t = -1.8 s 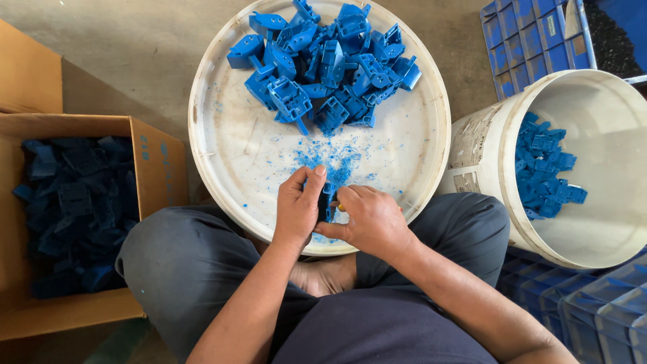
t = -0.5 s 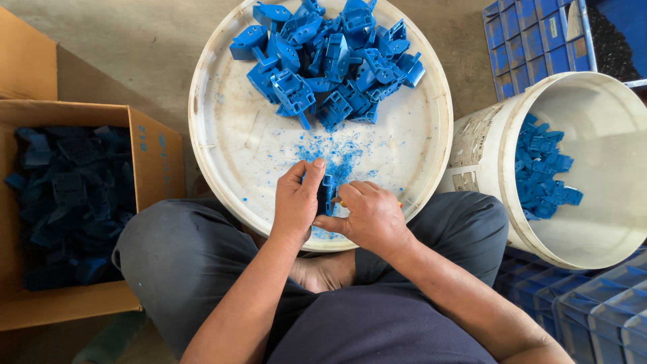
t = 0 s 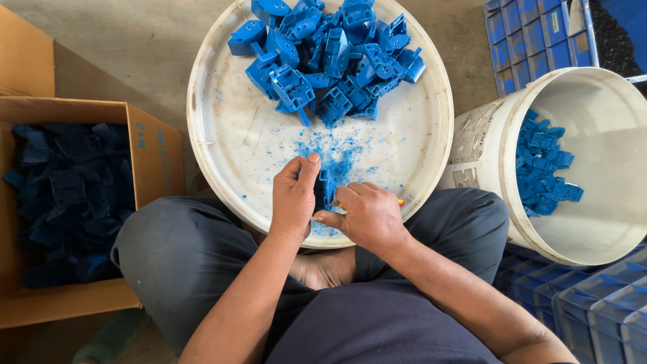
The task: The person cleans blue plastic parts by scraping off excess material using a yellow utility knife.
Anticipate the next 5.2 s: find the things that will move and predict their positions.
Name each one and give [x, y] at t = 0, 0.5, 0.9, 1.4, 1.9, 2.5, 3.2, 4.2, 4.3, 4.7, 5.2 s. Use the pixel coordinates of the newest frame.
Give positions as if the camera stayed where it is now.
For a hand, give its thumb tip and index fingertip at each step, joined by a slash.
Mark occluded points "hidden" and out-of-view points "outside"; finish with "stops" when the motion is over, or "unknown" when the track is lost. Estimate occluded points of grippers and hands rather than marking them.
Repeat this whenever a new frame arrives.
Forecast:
yellow utility knife: [364, 204] [349, 195] [346, 197] hidden hidden hidden [345, 193] [359, 191] [360, 190] [359, 188] [364, 182]
left hand: [314, 156]/[311, 182] [291, 158]/[299, 162] [294, 160]/[300, 164] [286, 158]/[300, 157] [304, 158]/[307, 176] [306, 159]/[307, 180] [307, 157]/[304, 171] [315, 156]/[305, 176] [312, 156]/[306, 177] [312, 159]/[306, 178] [322, 167]/[313, 183]
right hand: [313, 220]/[345, 208] [321, 211]/[346, 201] [320, 202]/[343, 199] [347, 182]/[341, 196] [326, 172]/[336, 171] [335, 211]/[344, 210] [315, 212]/[337, 194] [316, 213]/[335, 191] [314, 217]/[336, 188] [315, 220]/[336, 192] [320, 227]/[343, 206]

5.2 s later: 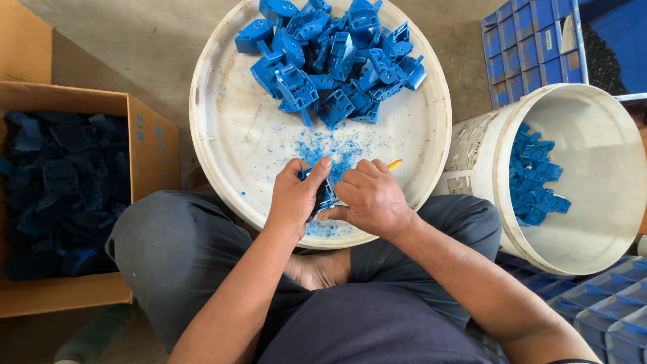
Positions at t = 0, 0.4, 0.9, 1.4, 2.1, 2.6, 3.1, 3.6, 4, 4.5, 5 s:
yellow utility knife: [368, 179] [365, 189] [353, 196] [352, 189] [348, 196] [347, 198] [348, 195] [343, 204] [344, 205] [344, 206] [359, 210]
left hand: [327, 162]/[317, 178] [329, 158]/[319, 174] [324, 153]/[316, 170] [326, 165]/[328, 165] [331, 166]/[329, 164] [334, 165]/[331, 164] [333, 163]/[329, 163] stops
right hand: [323, 221]/[346, 201] [321, 221]/[347, 197] [323, 210]/[344, 197] [330, 197]/[339, 186] [317, 229]/[342, 197] [316, 227]/[343, 199] [317, 223]/[344, 196] [316, 220]/[342, 207] [314, 219]/[344, 207] [313, 220]/[342, 209] [314, 224]/[344, 219]

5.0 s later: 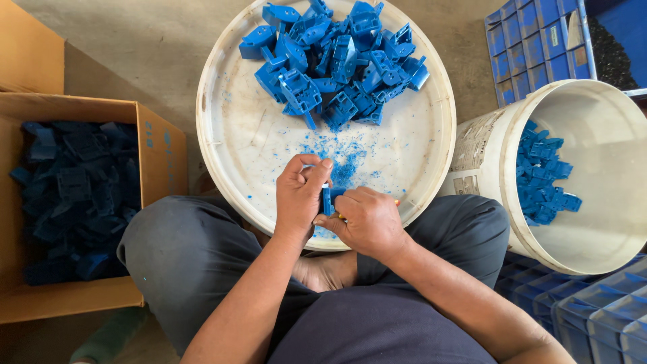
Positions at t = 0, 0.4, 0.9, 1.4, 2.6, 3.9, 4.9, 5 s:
blue plastic part: [327, 199] [319, 188] [317, 195] [334, 195] [335, 194] [337, 178] [327, 184] [323, 187]
yellow utility knife: [360, 210] [348, 189] [360, 188] [359, 188] [354, 196] [358, 192] [356, 199] hidden
left hand: [330, 164]/[325, 164] [310, 157]/[315, 167] [307, 171]/[318, 168] [325, 166]/[332, 178] [330, 165]/[329, 187] [334, 182]/[331, 180] [332, 165]/[326, 171] [325, 161]/[324, 173]
right hand: [315, 224]/[345, 219] [327, 191]/[338, 186] [331, 208]/[350, 181] [330, 217]/[353, 185] [323, 225]/[352, 197] [331, 201]/[356, 196] [342, 204]/[347, 202] [354, 195]/[345, 202]

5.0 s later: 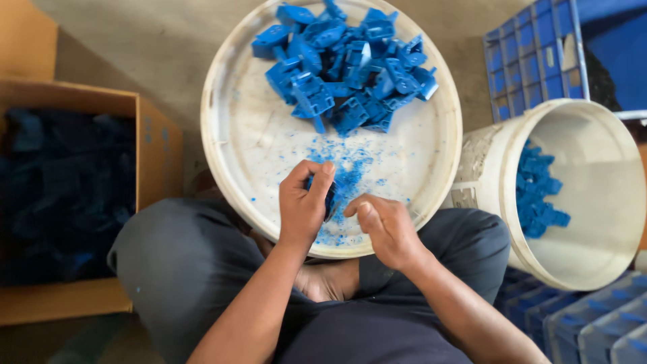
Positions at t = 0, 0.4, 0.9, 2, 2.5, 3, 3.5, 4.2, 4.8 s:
yellow utility knife: hidden hidden hidden hidden [361, 198] [354, 204] [349, 212] [350, 212] [368, 215]
right hand: [359, 204]/[347, 212] [346, 210]/[342, 205] [346, 212]/[342, 207] [363, 194]/[354, 184] [327, 229]/[350, 195] [324, 238]/[349, 204] [323, 229]/[349, 214] [321, 225]/[350, 214] [322, 227]/[351, 219]

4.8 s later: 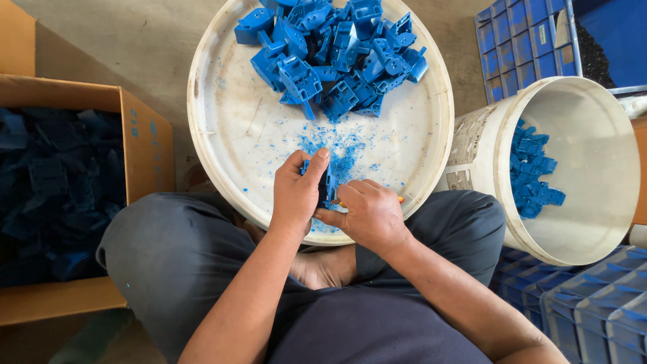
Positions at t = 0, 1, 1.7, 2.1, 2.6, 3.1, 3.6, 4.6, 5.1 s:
yellow utility knife: [364, 201] hidden hidden hidden hidden [361, 196] [344, 205] [354, 187] [348, 195]
left hand: [324, 152]/[319, 175] [303, 146]/[312, 163] [317, 151]/[316, 170] [323, 152]/[318, 173] [317, 152]/[314, 172] [317, 150]/[313, 172] [321, 152]/[315, 173] [293, 148]/[311, 154] [305, 151]/[316, 165]
right hand: [317, 216]/[346, 207] [323, 198]/[348, 206] [339, 167]/[345, 167] [339, 170]/[346, 170] [339, 213]/[345, 209] [320, 215]/[341, 196] [319, 216]/[345, 213] [326, 207]/[347, 186] [326, 210]/[346, 197]

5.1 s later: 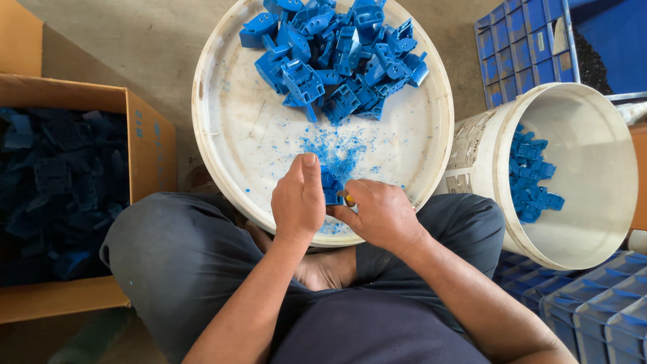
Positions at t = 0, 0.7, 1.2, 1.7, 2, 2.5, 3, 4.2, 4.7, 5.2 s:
blue plastic part: [331, 189] [325, 179] [328, 184] [324, 176] [323, 183] [330, 189] [372, 170] [349, 183] [340, 190] hidden
yellow utility knife: [351, 199] [360, 202] [373, 198] [361, 197] [361, 193] [362, 181] [403, 233] [348, 224] [356, 227] hidden
left hand: [309, 156]/[319, 170] [303, 151]/[314, 163] [314, 158]/[315, 163] [290, 159]/[311, 152] [301, 163]/[309, 158] [316, 176]/[300, 157] [377, 191]/[368, 169] [343, 161]/[337, 162] [336, 165]/[327, 165] unknown
right hand: [329, 214]/[348, 201] [333, 212]/[348, 206] [361, 177]/[355, 170] [340, 203]/[343, 183] [338, 199]/[339, 189] [343, 186]/[349, 171] [405, 222]/[394, 197] [365, 244]/[339, 218] [370, 248]/[352, 216] unknown

